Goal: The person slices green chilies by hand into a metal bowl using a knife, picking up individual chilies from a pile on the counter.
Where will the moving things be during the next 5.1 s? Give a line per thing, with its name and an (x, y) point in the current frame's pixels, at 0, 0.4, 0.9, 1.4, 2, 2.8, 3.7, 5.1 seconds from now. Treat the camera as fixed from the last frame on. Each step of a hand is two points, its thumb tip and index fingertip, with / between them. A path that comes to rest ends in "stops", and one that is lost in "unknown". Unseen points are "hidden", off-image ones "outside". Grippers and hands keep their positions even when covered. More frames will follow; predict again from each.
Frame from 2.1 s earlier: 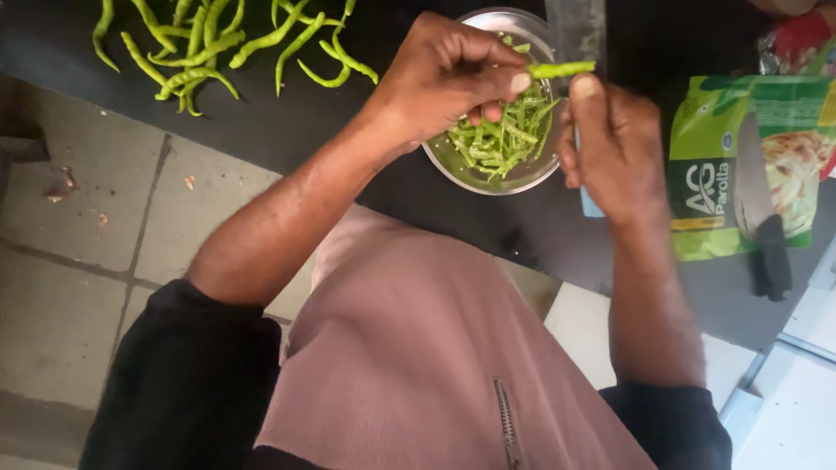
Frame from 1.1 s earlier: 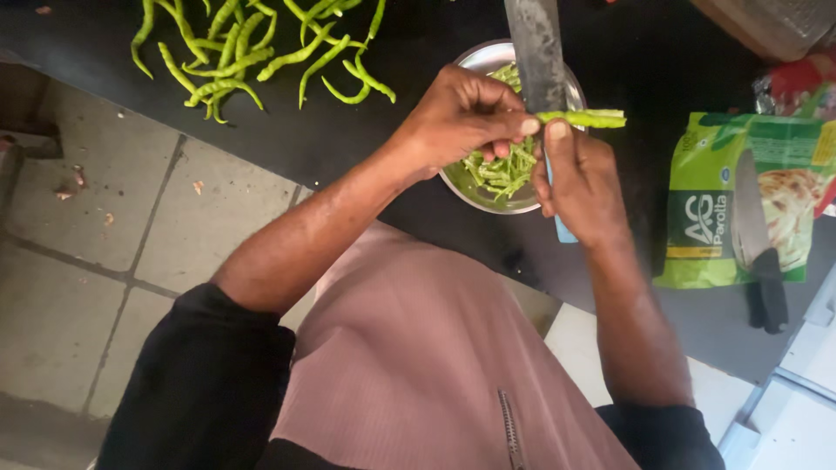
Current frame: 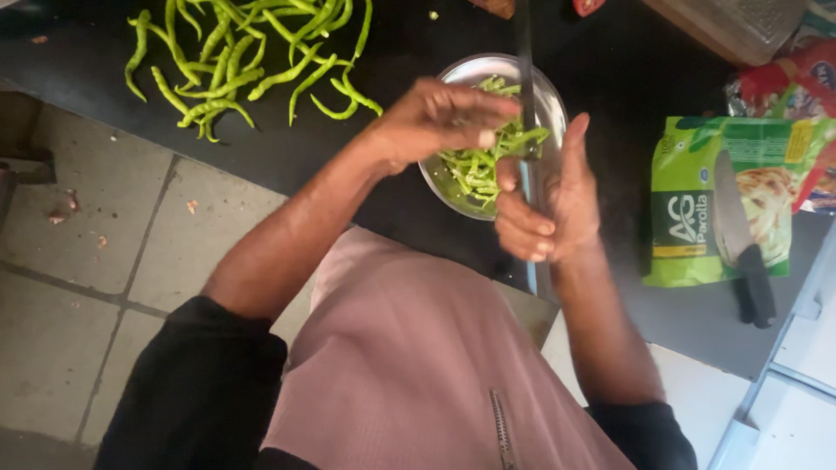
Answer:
large knife with blue handle: (528, 131) (533, 143) (598, 138) (511, 120) (537, 89) (500, 100) (547, 102) (548, 107)
green chili: (522, 138) (538, 146) (518, 107) (536, 142) (559, 125) hidden hidden hidden
left hand: (495, 139)/(517, 107) (504, 161)/(517, 150) (490, 127)/(497, 125) (511, 157)/(485, 154) (495, 139)/(502, 117) (189, 80)/(181, 86) outside (499, 129)/(500, 129)
right hand: (589, 120)/(516, 188) (596, 126)/(519, 200) (631, 146)/(553, 191) (508, 150)/(498, 171) (530, 137)/(530, 162) (604, 213)/(596, 128) (556, 163)/(562, 141) (551, 130)/(536, 172)

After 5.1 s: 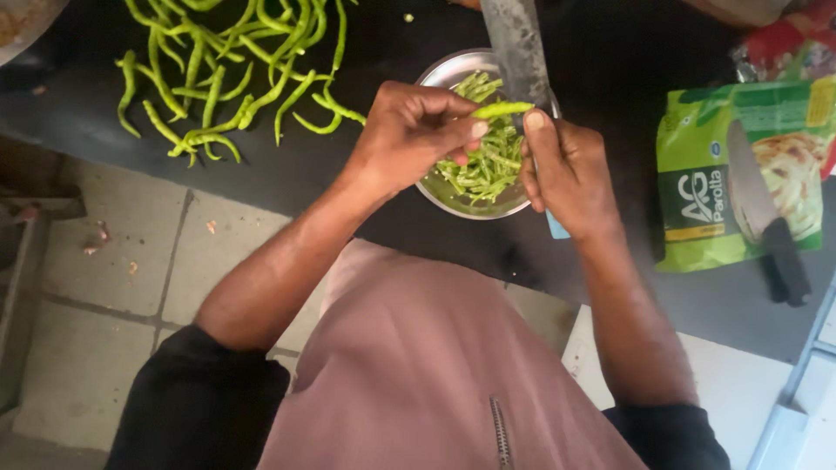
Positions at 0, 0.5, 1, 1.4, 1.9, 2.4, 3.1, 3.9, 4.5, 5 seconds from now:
large knife with blue handle: (529, 94) (509, 91) (508, 95) (483, 95) (478, 100) (509, 133) (519, 109) (488, 113) (511, 93) (526, 173)
green chili: (496, 111) (510, 114) (527, 121) (531, 129) (540, 127) (509, 143) (485, 115) (515, 125) hidden hidden
left hand: (481, 124)/(484, 122) (485, 137)/(483, 137) (482, 141)/(484, 138) (485, 141)/(484, 140) (482, 139)/(478, 147) (477, 157)/(495, 140) (472, 120)/(475, 129) (473, 148)/(474, 140) (465, 104)/(463, 60) (448, 177)/(466, 150)
right hand: (534, 116)/(527, 160) (519, 119)/(510, 166) (517, 129)/(508, 171) (504, 137)/(502, 177) (501, 142)/(490, 170) (574, 129)/(500, 203) (515, 140)/(508, 156) (488, 129)/(485, 166) (517, 137)/(534, 115) (566, 238)/(574, 210)

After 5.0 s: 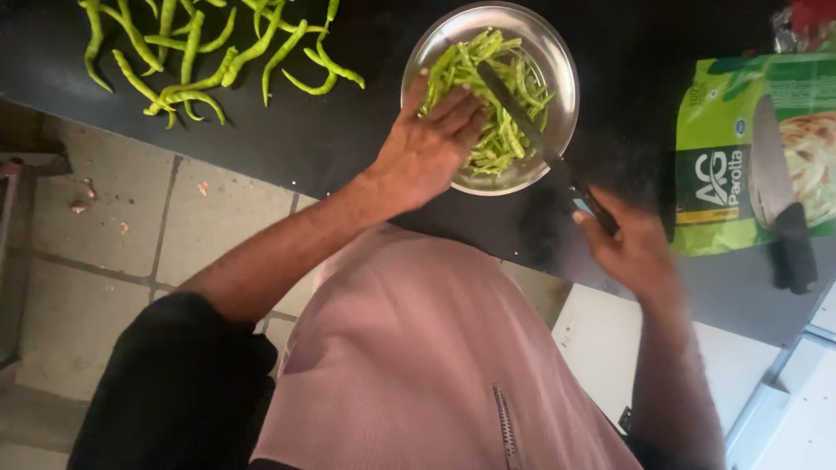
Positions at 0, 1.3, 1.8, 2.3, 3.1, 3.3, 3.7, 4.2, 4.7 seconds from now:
large knife with blue handle: (542, 144) (581, 38) (562, 47) (577, 63) (540, 65) (551, 67) (515, 70) (542, 88) (521, 110)
green chili: hidden hidden hidden hidden (534, 88) (528, 83) (538, 101) (525, 95) (548, 108)
right hand: (579, 217)/(589, 187) (582, 114)/(592, 126) (562, 129)/(564, 118) (553, 135)/(559, 127) (541, 116)/(526, 130) (552, 106)/(532, 132) (528, 113)/(518, 155) (578, 90)/(518, 143) (599, 99)/(502, 182)

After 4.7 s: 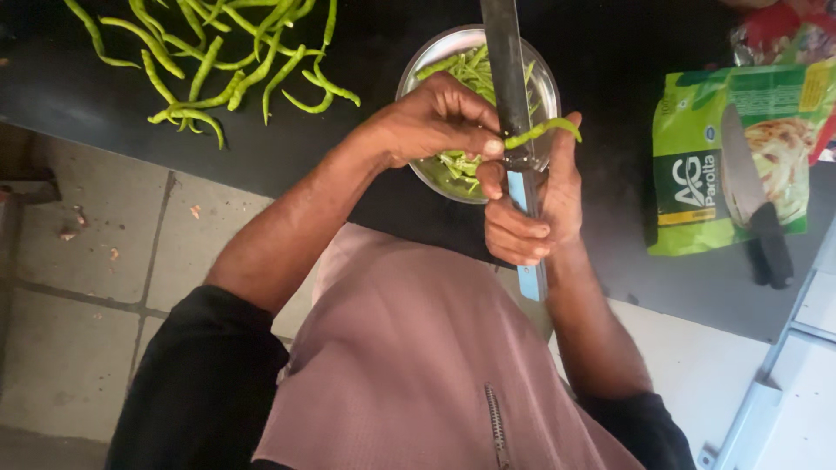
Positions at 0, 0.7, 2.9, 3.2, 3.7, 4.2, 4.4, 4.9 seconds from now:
large knife with blue handle: (515, 131) (531, 110) (528, 93) (529, 98) (510, 90) (508, 95) (509, 97) (501, 94)
green chili: (538, 129) (509, 116) hidden hidden hidden hidden hidden hidden
green chili: hidden hidden hidden (457, 21) (500, 94) (513, 116) (515, 115) (531, 118)
left hand: (497, 147)/(507, 143) (486, 129)/(495, 113) outside/(336, 27) (443, 32)/(450, 11) (490, 98)/(488, 92) (491, 119)/(487, 123) stops
right hand: (583, 121)/(499, 195) (513, 142)/(515, 151) (527, 130)/(522, 135) (529, 130)/(515, 148) (513, 126)/(506, 146) (513, 125)/(506, 160) (521, 121)/(512, 161) (513, 121)/(498, 151)

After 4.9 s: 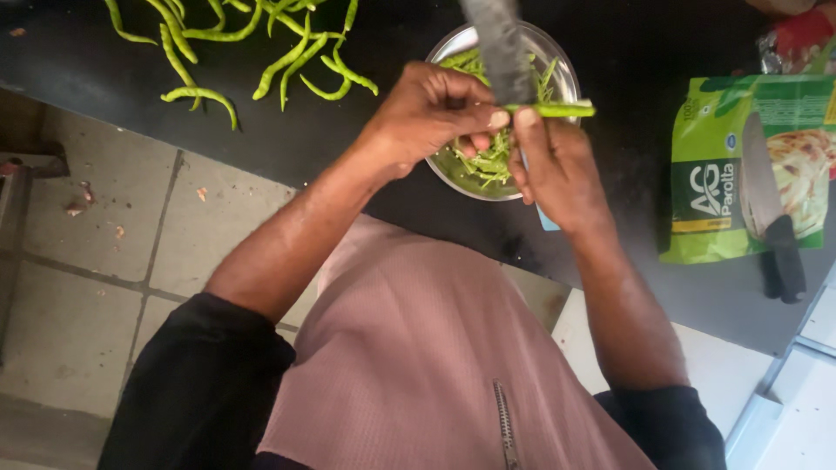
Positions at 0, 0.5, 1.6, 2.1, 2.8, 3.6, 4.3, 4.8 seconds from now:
large knife with blue handle: (513, 85) (533, 92) (541, 91) (548, 98) (571, 93) (543, 100) (515, 85) (526, 81)
green chili: (543, 111) (541, 106) (537, 96) (552, 95) hidden hidden hidden hidden
green chili: hidden (429, 142) hidden hidden (464, 104) (522, 102) (534, 116) (546, 112)
left hand: (496, 112)/(497, 114) (489, 88)/(496, 91) (511, 114)/(512, 114) (510, 104)/(506, 95) (460, 120)/(443, 110) (508, 106)/(514, 97) (513, 120)/(509, 124) (505, 120)/(504, 122)
right hand: (525, 113)/(509, 144) (554, 102)/(513, 149) (534, 118)/(529, 151) (547, 104)/(532, 148) (555, 141)/(555, 138) (542, 144)/(532, 166) (533, 123)/(524, 160) (538, 120)/(528, 164)

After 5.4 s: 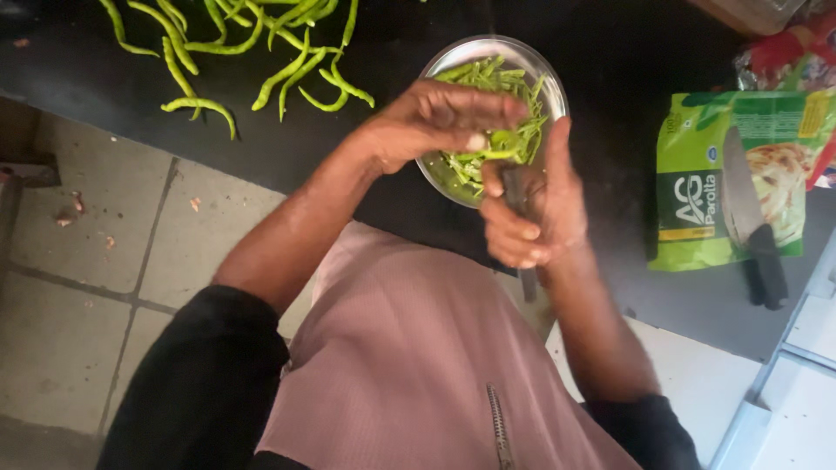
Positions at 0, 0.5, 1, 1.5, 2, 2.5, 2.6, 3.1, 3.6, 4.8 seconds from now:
large knife with blue handle: (517, 183) (537, 152) (516, 103) (533, 117) (578, 90) (568, 91) (556, 98) (534, 115) (523, 105) (510, 108)
green chili: (502, 138) (508, 119) (521, 119) (559, 141) hidden hidden hidden hidden hidden hidden
green chili: (281, 73) (281, 73) (281, 73) (281, 73) (281, 73) (357, 48) (381, 69) (481, 79) (500, 116) (500, 143)
left hand: (480, 143)/(510, 108) (483, 124)/(494, 109) (483, 134)/(487, 132) (482, 147)/(490, 129) (292, 88)/(287, 72) (329, 18)/(322, 23) (377, 29)/(391, 22) (473, 80)/(491, 67) (492, 128)/(498, 116) (482, 136)/(488, 133)
right hand: (574, 122)/(502, 191) (596, 139)/(523, 212) (503, 133)/(504, 159) (537, 136)/(519, 179) (562, 148)/(566, 133) (552, 140)/(545, 133) (548, 137)/(539, 145) (534, 156)/(527, 180) (528, 146)/(521, 172) (524, 162)/(530, 199)

